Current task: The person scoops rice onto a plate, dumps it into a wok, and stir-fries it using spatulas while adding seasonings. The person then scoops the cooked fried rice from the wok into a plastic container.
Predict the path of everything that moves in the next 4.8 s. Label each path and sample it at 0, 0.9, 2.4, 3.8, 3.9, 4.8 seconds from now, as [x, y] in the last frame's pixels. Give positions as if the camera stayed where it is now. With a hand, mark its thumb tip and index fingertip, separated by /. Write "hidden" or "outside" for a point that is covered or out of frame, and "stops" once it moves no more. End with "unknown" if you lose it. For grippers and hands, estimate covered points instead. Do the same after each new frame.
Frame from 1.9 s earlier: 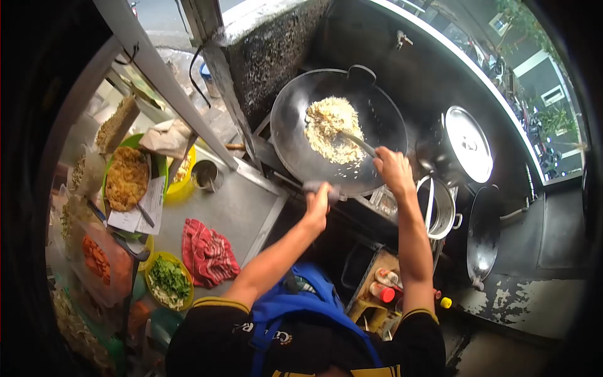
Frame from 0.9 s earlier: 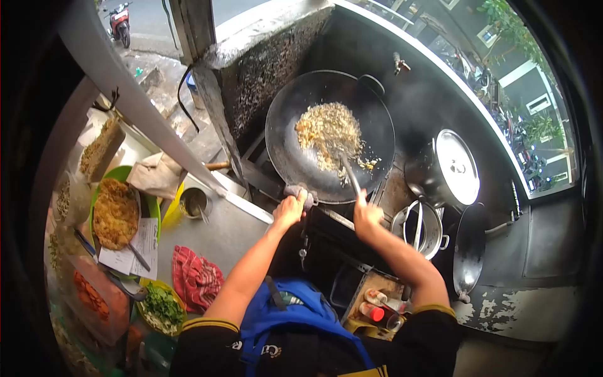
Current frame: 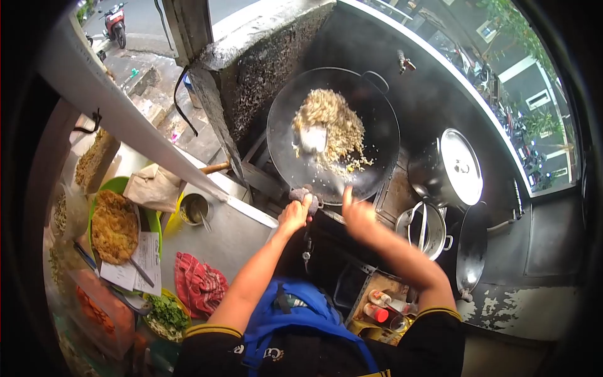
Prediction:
large black wok: [334, 136] [334, 136] [321, 184] [331, 164] [334, 155] [335, 143]
long metal spatula: [332, 174] [354, 154] [382, 199] [368, 194] [357, 206] [339, 317]
grey pot-holder cloth: [303, 198] [304, 197] [299, 263] [304, 227] [307, 209] [303, 203]
fried rice: [330, 127] [325, 132] [326, 155] [327, 151] [329, 148] [331, 152]
left hand: [310, 196]/[305, 219] [310, 193]/[313, 206] [307, 259]/[308, 257] [312, 225]/[308, 221] [316, 206]/[311, 204] [306, 351]/[307, 342]
right hand: [353, 210]/[351, 185] [363, 189]/[367, 168] [417, 223]/[413, 208] [382, 244]/[382, 233] [361, 251]/[360, 245] [369, 353]/[370, 356]

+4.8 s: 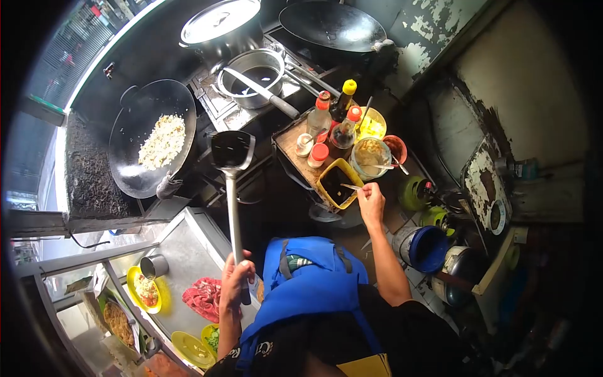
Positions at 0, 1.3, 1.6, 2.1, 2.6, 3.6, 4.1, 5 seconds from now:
long metal spatula: [233, 209] [298, 247] [298, 249] [305, 242] [257, 234] [137, 145] [152, 148] [158, 167]
small metal sauce spoon: [352, 187] [347, 207] [354, 185] [372, 199] [349, 197] hidden hidden hidden
left hand: [247, 263]/[248, 254] [285, 294]/[290, 288] [284, 295]/[289, 289] [288, 286]/[294, 280] [243, 284]/[256, 277] [155, 159]/[161, 153] [186, 254]/[185, 251] [159, 180]/[168, 178]
right hand: [361, 189]/[366, 189] [356, 188]/[356, 182] [367, 184]/[366, 180] [375, 217]/[378, 211] [355, 199]/[359, 188] [167, 164]/[165, 150] [166, 149]/[168, 146] [178, 171]/[172, 164]

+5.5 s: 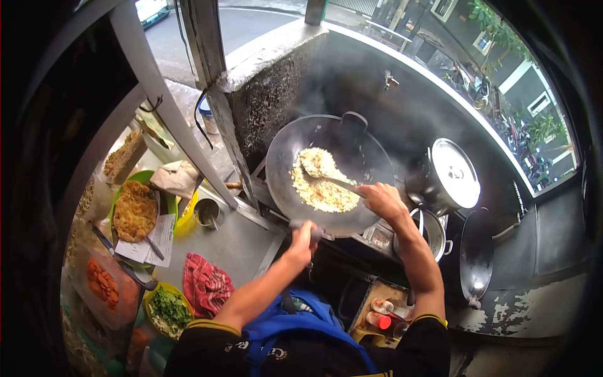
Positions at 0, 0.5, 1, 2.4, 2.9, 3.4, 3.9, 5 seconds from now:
large black wok: [330, 175] [321, 195] [321, 193] [331, 168] [330, 158] [330, 158] [331, 158] [328, 153]
long metal spatula: [343, 185] [366, 191] [362, 216] [348, 206] [358, 207] [363, 171] [371, 168] [346, 162]
grey pot-holder cloth: [305, 229] [301, 261] [301, 255] [306, 217] [273, 249] [295, 243] [309, 211] [306, 209]
fried rice: [322, 182] [326, 168] [321, 178] [328, 166] [329, 163] [331, 158] [328, 152] [319, 140]
left hand: [313, 224]/[313, 228] [309, 256]/[309, 260] [311, 253]/[309, 254] [314, 213]/[312, 215] [279, 250]/[280, 244] [293, 245]/[294, 247] [311, 206]/[315, 223] [308, 205]/[311, 226]
right hand: [372, 198]/[364, 193] [399, 211]/[390, 200] [397, 222]/[392, 213] [362, 239]/[359, 246] [390, 213]/[384, 203] [380, 183]/[376, 175] [391, 182]/[390, 183] [363, 184]/[366, 183]

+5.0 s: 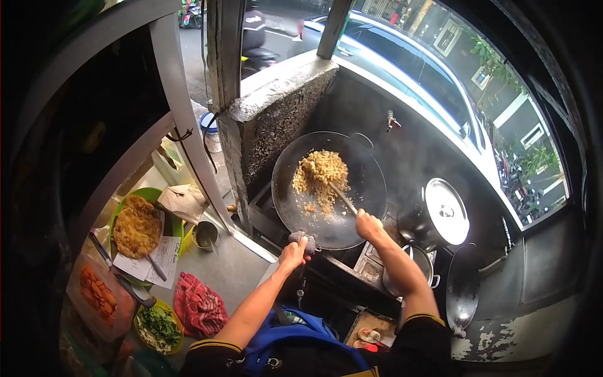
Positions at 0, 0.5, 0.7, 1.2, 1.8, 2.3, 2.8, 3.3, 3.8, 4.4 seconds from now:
large black wok: [329, 190] [327, 188] [329, 189] [328, 188] [327, 214] [331, 208] [324, 222] [316, 231] [325, 216] [328, 197]
long metal spatula: [344, 199] [325, 226] [346, 195] [335, 216] [348, 236] [345, 225] [355, 222] [365, 239] [353, 224] [353, 240]
grey pot-holder cloth: [302, 241] [302, 240] [303, 242] [302, 240] [304, 266] [308, 261] [305, 279] [294, 296] [305, 275] [279, 277]
fried rice: [321, 176] [321, 181] [323, 176] [323, 184] [320, 225] [321, 221] [324, 208] [323, 208] [321, 204] [324, 201]
left hand: [305, 238]/[306, 257] [305, 237]/[305, 254] [305, 239]/[305, 259] [306, 236]/[306, 257] [312, 261]/[312, 264] [315, 257]/[313, 259] [313, 276]/[312, 276] [303, 292]/[302, 291] [312, 271]/[310, 274] [286, 278]/[287, 272]
right hand: [358, 221]/[362, 220] [336, 253]/[340, 250] [360, 217]/[364, 217] [342, 234]/[345, 233] [383, 244]/[377, 231] [368, 238]/[364, 227] [379, 244]/[378, 232] [396, 258]/[390, 245] [374, 258]/[375, 248] [377, 253]/[377, 245]

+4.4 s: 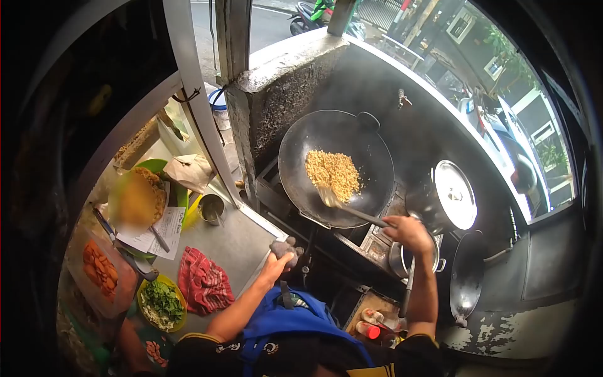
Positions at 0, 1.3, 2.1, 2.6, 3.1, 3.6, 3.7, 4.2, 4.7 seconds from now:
large black wok: [336, 170] [335, 163] [334, 162] [335, 161] [337, 163] [327, 199] [326, 201] [341, 187] [335, 184]
long metal spatula: [361, 215] [348, 193] [350, 174] [357, 190] [340, 189] [367, 204] [372, 224] [367, 216] [351, 202]
grey pot-holder cloth: [285, 252] [308, 213] [307, 214] [309, 214] [309, 216] [301, 261] [303, 261] [312, 234] [314, 236]
fried rice: [333, 174] [328, 152] [330, 156] [330, 150] [334, 160] [330, 182] [328, 190] [331, 201] [323, 192]
left hand: [292, 252]/[293, 247] [310, 209]/[312, 226] [312, 211]/[311, 229] [311, 211]/[311, 230] [314, 210]/[315, 217] [308, 258]/[308, 259] [311, 256]/[310, 257] [318, 230]/[316, 232] [322, 235]/[320, 236]
right hand: [385, 230]/[385, 222] [361, 218]/[365, 214] [361, 198]/[364, 196] [368, 216]/[371, 215] [357, 215]/[360, 213] [399, 224]/[396, 210] [407, 235]/[401, 222] [387, 225]/[383, 212] [371, 217]/[370, 206]

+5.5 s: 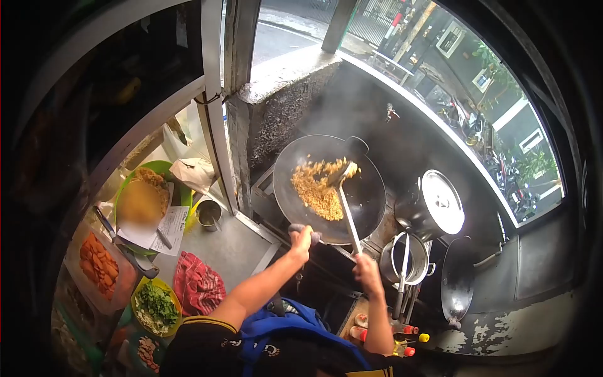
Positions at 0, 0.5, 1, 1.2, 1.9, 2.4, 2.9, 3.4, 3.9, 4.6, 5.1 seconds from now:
large black wok: [330, 189] [329, 179] [329, 179] [329, 179] [330, 187] [322, 204] [320, 202] [329, 179] stops
long metal spatula: [348, 217] [337, 216] [359, 216] [360, 199] [345, 199] [353, 208] [359, 208] [352, 221] [374, 206] [329, 204] [341, 219]
grey pot-holder cloth: [304, 233] [269, 268] [270, 266] [293, 251] [305, 235] [301, 264] [299, 269] [308, 228] stops
fried rice: [319, 188] [324, 183] [322, 183] [323, 175] [315, 190] [322, 190] [324, 189] [329, 184] [327, 180] [316, 169] [328, 183]
left hand: [311, 227]/[310, 231] [271, 266]/[271, 258] [268, 264]/[272, 266] [289, 248]/[290, 251] [312, 234]/[312, 236] [308, 260]/[306, 261] [306, 263]/[303, 265] [316, 217]/[312, 224] [289, 276]/[289, 277] [301, 275]/[294, 275] [304, 279]/[302, 274]
right hand: [358, 256]/[353, 256] [359, 239]/[362, 228] [379, 210]/[377, 205] [386, 198]/[382, 197] [364, 213]/[364, 203] [379, 226]/[379, 215] [375, 233]/[381, 224] [375, 238]/[375, 230] [393, 203]/[391, 201] [345, 226]/[349, 213] [446, 360]/[450, 357]

